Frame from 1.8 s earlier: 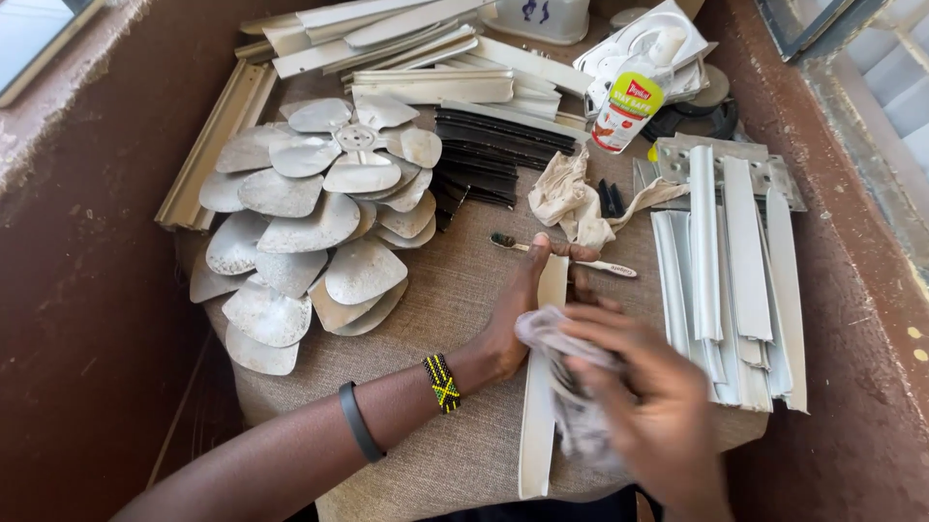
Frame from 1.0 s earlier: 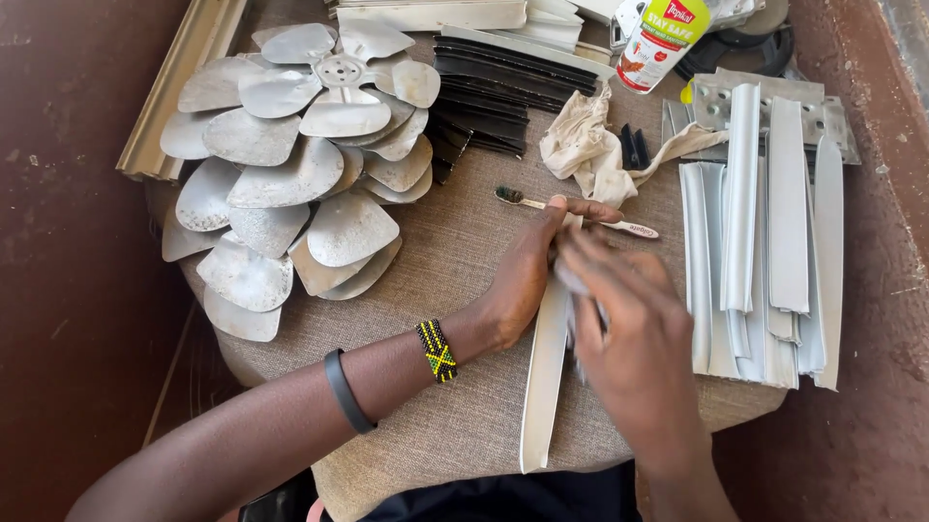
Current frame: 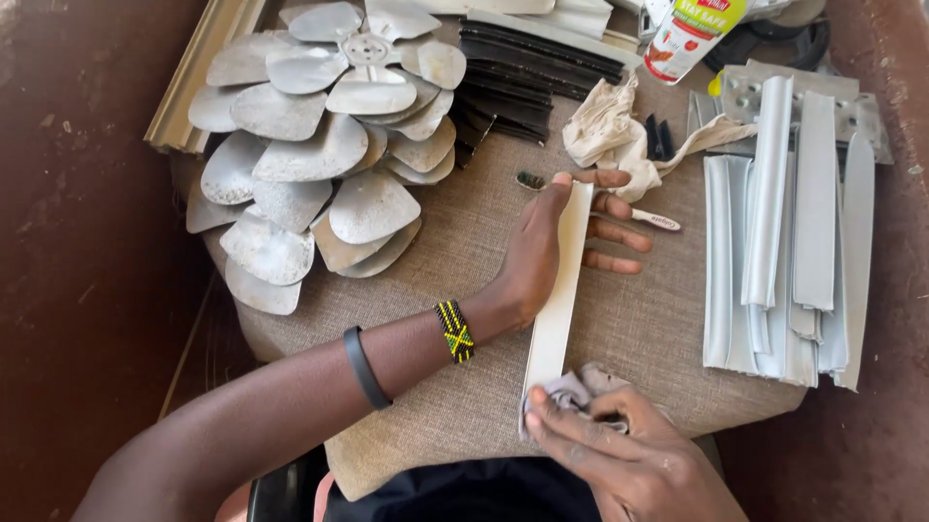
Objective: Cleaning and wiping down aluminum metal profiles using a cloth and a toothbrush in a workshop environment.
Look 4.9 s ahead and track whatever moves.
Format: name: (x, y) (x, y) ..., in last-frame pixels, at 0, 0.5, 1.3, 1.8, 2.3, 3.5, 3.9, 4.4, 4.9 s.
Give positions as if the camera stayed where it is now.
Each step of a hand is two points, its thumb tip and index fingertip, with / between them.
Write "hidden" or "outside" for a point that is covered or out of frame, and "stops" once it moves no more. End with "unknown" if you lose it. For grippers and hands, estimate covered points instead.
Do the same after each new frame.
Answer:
white grooved aluminum profile: (556, 302) (560, 301) (563, 307) (567, 309) (565, 307) (558, 326) (566, 318) (564, 313) (571, 313)
grey wiping cloth: (576, 396) (576, 390) (595, 445) (594, 370) (549, 454) (612, 315) (643, 306) (603, 389) (693, 373)
left hand: (567, 171)/(629, 181) (571, 174)/(615, 174) (588, 173)/(614, 185) (599, 183)/(614, 207) (589, 179)/(605, 204) (603, 196)/(610, 219) (639, 193)/(642, 181) (605, 192)/(660, 169) (602, 168)/(653, 169)
right hand: (574, 441)/(533, 417) (587, 441)/(534, 416) (587, 453)/(575, 426) (567, 353)/(569, 314) (525, 440)/(516, 416) (605, 295)/(606, 272) (670, 288)/(677, 261) (592, 353)/(570, 337) (709, 322)/(702, 306)

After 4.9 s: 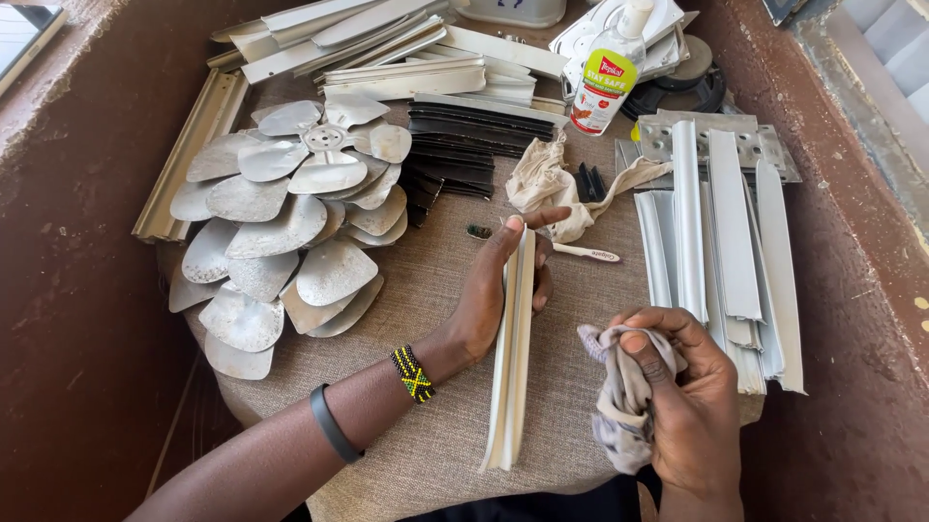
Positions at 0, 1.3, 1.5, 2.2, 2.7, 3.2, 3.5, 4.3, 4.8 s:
grey wiping cloth: (627, 391) (543, 258) (540, 301) (514, 346) (523, 293) (535, 403) (517, 259) (537, 305) (535, 277)
left hand: (515, 219)/(567, 213) (504, 224)/(563, 223) (506, 225)/(564, 231) (491, 218)/(558, 220) (493, 215)/(557, 222) (489, 220)/(563, 237) (491, 215)/(554, 233) (503, 222)/(571, 240) (509, 222)/(564, 251)
right hand: (632, 342)/(627, 329) (522, 309)/(519, 248) (540, 345)/(524, 301) (514, 346)/(511, 285) (527, 265)/(519, 243) (538, 371)/(511, 343) (518, 291)/(517, 224) (539, 327)/(551, 289) (540, 282)/(554, 253)

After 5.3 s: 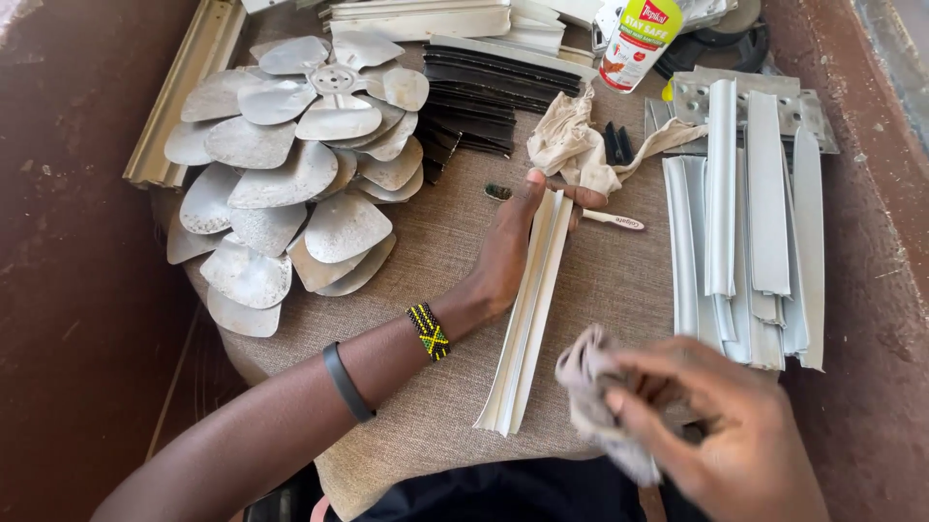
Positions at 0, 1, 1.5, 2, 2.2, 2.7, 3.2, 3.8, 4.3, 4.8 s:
grey wiping cloth: (602, 399) (562, 341) (580, 356) (557, 418) (555, 356) (565, 339) (558, 437) (570, 360) (597, 229) (588, 247)
left hand: (532, 173)/(599, 216) (518, 171)/(565, 202) (525, 173)/(569, 210) (529, 173)/(572, 210) (526, 174)/(574, 209) (533, 176)/(580, 213) (537, 176)/(583, 214) (539, 173)/(599, 212) (554, 175)/(607, 218) (566, 184)/(610, 221)
right hand: (605, 409)/(596, 362) (547, 386)/(529, 352) (553, 375)/(551, 339) (576, 460)/(548, 426) (553, 421)/(544, 396) (605, 403)/(541, 364) outside/(589, 492) (582, 387)/(541, 364) (615, 268)/(565, 240) (593, 291)/(578, 292)

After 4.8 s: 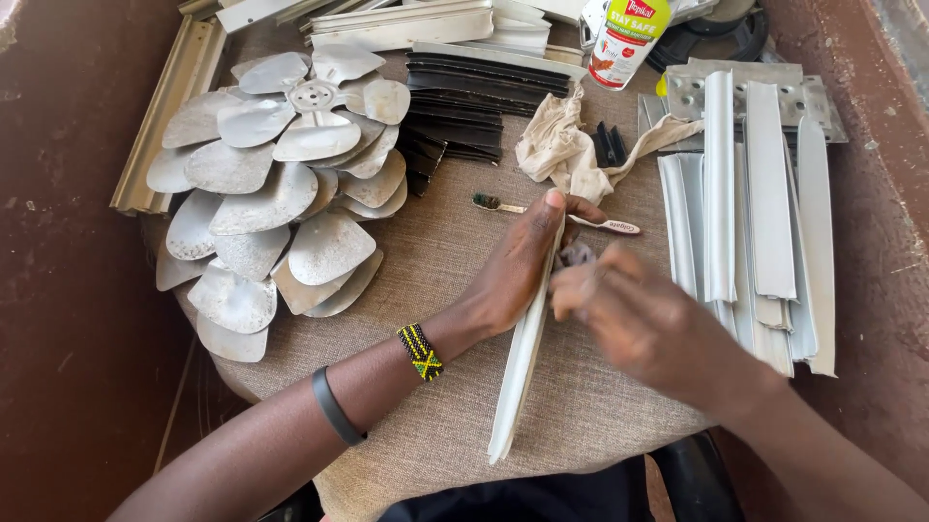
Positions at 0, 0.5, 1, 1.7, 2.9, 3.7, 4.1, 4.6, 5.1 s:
white grooved aluminum profile: (528, 334) (531, 326) (523, 330) (524, 332) (518, 329) (508, 322) (504, 320) (502, 329) (512, 328)
grey wiping cloth: (576, 258) (582, 256) (607, 235) (579, 274) (576, 270) (504, 412) (591, 303) (550, 329) (469, 519)
left hand: (547, 196)/(600, 229) (549, 190)/(609, 232) (554, 188)/(604, 219) (553, 195)/(624, 212) (545, 191)/(598, 224) (542, 188)/(593, 216) (547, 185)/(600, 219) (545, 194)/(592, 227) (528, 180)/(571, 217)
right hand: (584, 303)/(567, 306) (604, 292)/(574, 303) (651, 246)/(626, 236) (611, 310)/(563, 309) (637, 312)/(582, 272) (518, 434)/(511, 422) (610, 315)/(586, 280) (569, 341)/(520, 313) outside

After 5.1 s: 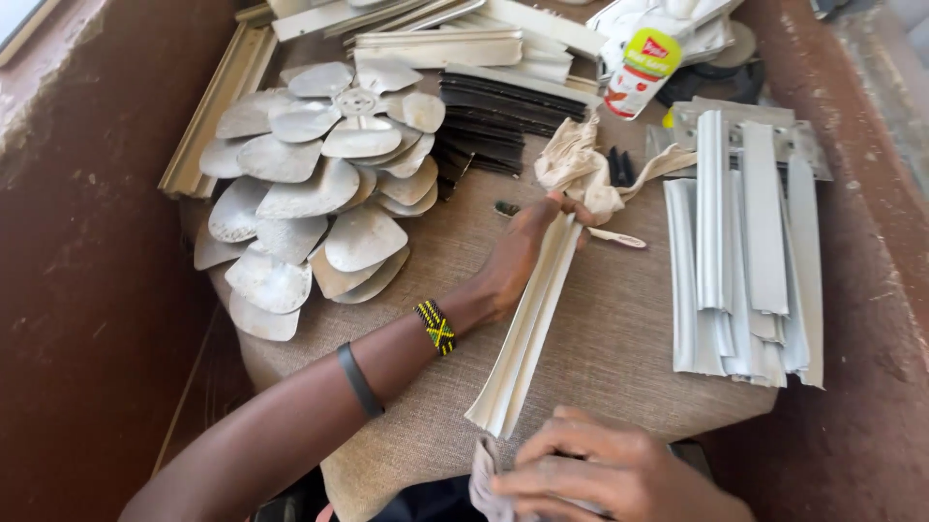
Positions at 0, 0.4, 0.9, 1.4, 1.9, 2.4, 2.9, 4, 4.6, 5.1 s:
white grooved aluminum profile: (530, 325) (532, 338) (565, 309) (555, 312) (741, 183) (734, 200) (713, 191) stops
grey wiping cloth: (496, 481) (538, 323) (602, 374) (557, 324) (702, 484) (640, 471) (589, 461) (554, 417) (560, 421) (573, 351)
cream aluminum profile with hole: (438, 49) (438, 49) (438, 49) (438, 49) (438, 49) (438, 49) (438, 49) (460, 53) outside (530, 263)
left hand: (554, 190)/(590, 227) (549, 200)/(581, 220) (546, 206)/(596, 227) (582, 198)/(583, 240) (740, 90)/(729, 101) (731, 125)/(709, 100) (581, 71)/(574, 77) (437, 77)/(445, 26) (608, 24)/outside (506, 274)/(482, 241)
right hand: (521, 513)/(494, 487) (509, 365)/(543, 280) (585, 364)/(567, 316) (559, 367)/(558, 312) outside unknown

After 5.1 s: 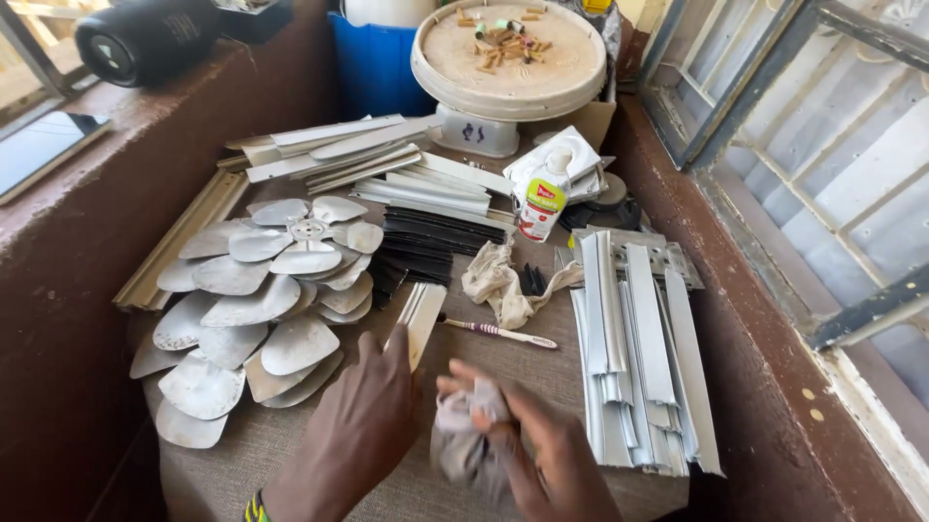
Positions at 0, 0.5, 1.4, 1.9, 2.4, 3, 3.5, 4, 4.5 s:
grey wiping cloth: (470, 435) (488, 407) (491, 368) (501, 379) (503, 388) (495, 384) stops
cream aluminum profile with hole: (406, 348) (336, 360) stops
sanitizer bottle with green and red label: (543, 202) (543, 202) (535, 202) (609, 335) (587, 350) (557, 363) (551, 361) (553, 342) (527, 336)
left hand: (422, 369)/(404, 341) (444, 394)/(457, 326) (470, 360)/(495, 332) (520, 313)/(466, 333) (510, 373)/(439, 373) (505, 321)/(504, 281) (503, 305)/(508, 278) (450, 388)/(460, 340) (438, 352)/(419, 356)
right hand: (479, 417)/(453, 365) (487, 369)/(514, 250) (521, 191)/(550, 164) (570, 295)/(569, 251) (544, 361)/(537, 289) (534, 370)/(537, 306) (521, 359)/(536, 292) (538, 365)/(500, 309) (548, 349)/(479, 298)

